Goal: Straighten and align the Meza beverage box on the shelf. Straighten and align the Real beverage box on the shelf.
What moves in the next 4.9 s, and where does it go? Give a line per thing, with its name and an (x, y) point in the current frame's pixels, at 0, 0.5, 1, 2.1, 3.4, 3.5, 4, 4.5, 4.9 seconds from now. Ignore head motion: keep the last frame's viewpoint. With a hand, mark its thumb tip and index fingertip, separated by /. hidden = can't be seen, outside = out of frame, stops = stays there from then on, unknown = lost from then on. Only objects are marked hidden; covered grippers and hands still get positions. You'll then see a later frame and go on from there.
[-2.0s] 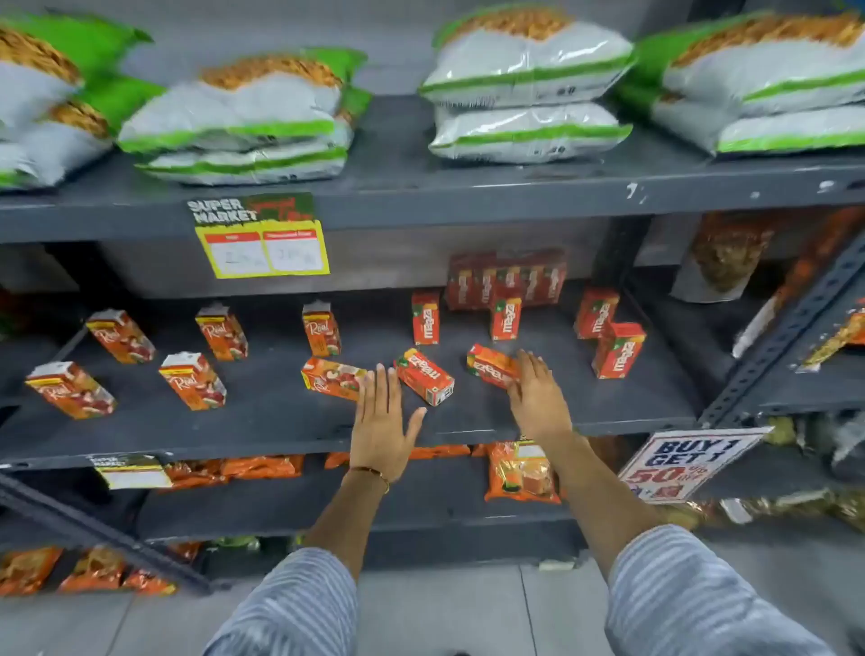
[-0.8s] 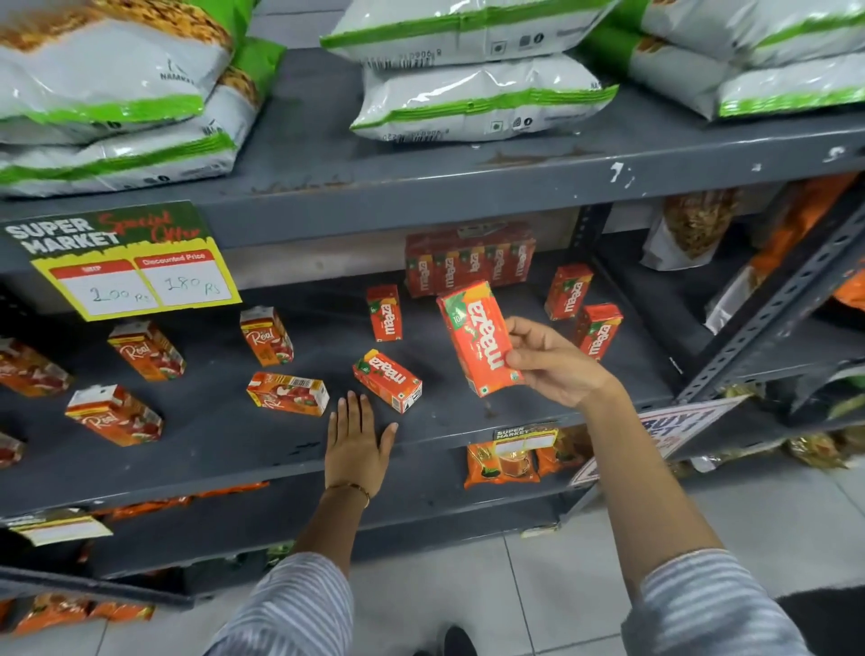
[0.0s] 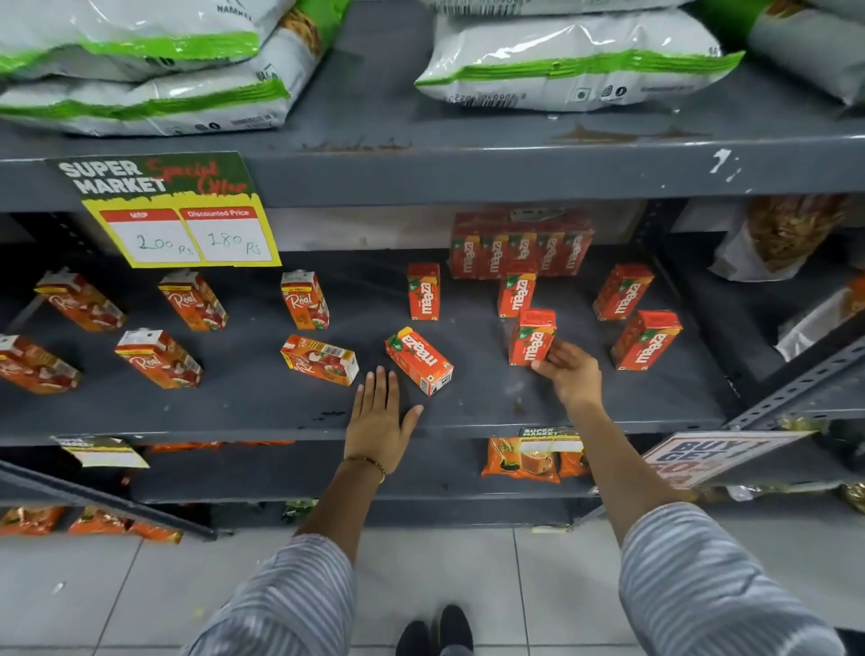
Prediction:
red Maaza juice box: (419, 361) (419, 361) (400, 363) (388, 348) (418, 339) stops
orange Real juice box: (319, 360) (319, 360) (319, 360) (319, 360) (315, 359) (311, 357) (234, 361) (226, 349) (283, 351)
left hand: (418, 403)/(388, 370) (336, 440)/(324, 399) (273, 402)/(266, 370) (287, 403)/(268, 369) (251, 407)/(236, 372) stops
right hand: (531, 367)/(550, 348) (470, 373)/(487, 369) (413, 379)/(418, 377) (392, 388)/(391, 360) (331, 378)/(355, 347) (321, 378)/(339, 342) (245, 389)/(248, 370) (236, 384)/(241, 355) (288, 377)/(300, 356)

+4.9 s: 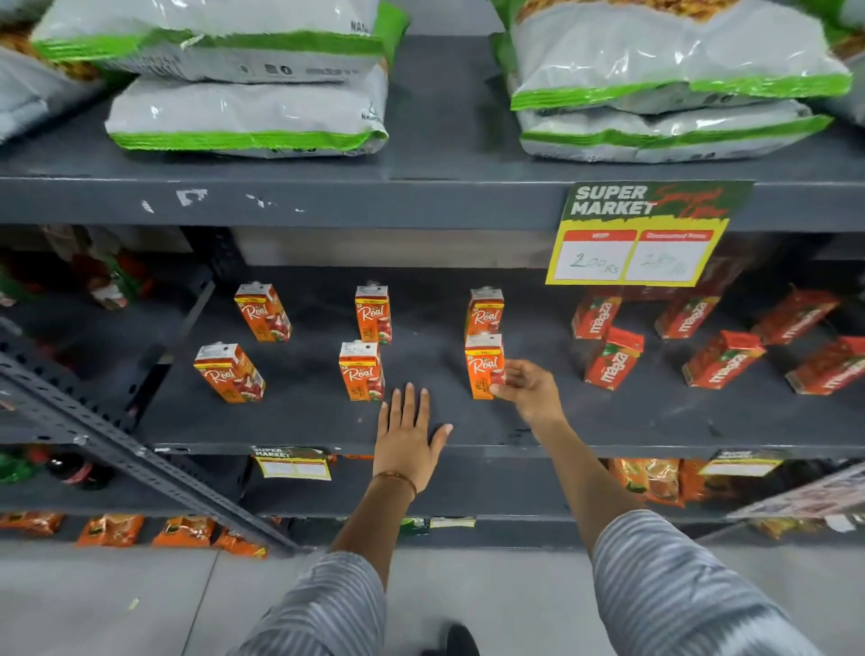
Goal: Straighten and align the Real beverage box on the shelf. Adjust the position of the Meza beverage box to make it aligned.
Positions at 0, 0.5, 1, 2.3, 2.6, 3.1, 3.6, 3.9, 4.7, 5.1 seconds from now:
left hand: (444, 422)/(421, 386) (404, 430)/(381, 407) (390, 393)/(337, 382) (278, 393)/(215, 401) (261, 394)/(223, 399) (258, 396)/(223, 399) (314, 419)/(263, 414) (470, 436)/(437, 414) (623, 383)/(575, 377) (626, 383)/(574, 364)
right hand: (488, 392)/(496, 371) (477, 399)/(500, 380) (458, 387)/(491, 379) (458, 391)/(498, 378) (458, 391)/(497, 377) (459, 391)/(496, 378) (480, 422)/(521, 387) (566, 439)/(605, 412) (693, 372)/(714, 377) (688, 378)/(711, 373)

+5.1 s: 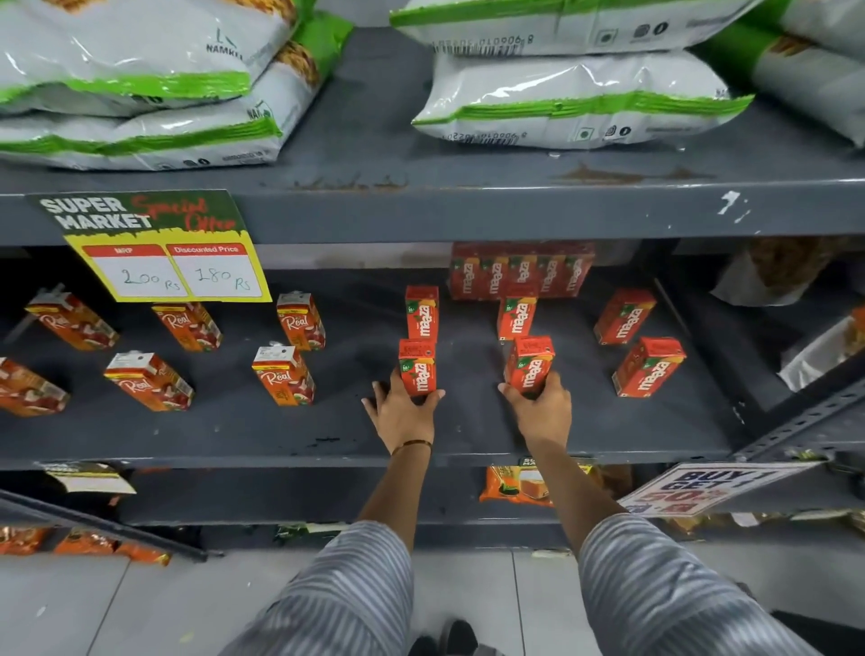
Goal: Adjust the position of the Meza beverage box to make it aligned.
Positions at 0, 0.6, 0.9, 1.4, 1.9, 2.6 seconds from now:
left hand: (441, 389)/(396, 370) (439, 389)/(399, 377) (440, 389)/(398, 377) (440, 391)/(398, 377) (430, 405)/(370, 376) (430, 405)/(375, 377)
right hand: (500, 383)/(532, 378) (500, 386)/(533, 381) (499, 387)/(533, 381) (498, 388)/(534, 379) (593, 409)/(628, 404) (615, 392)/(640, 388)

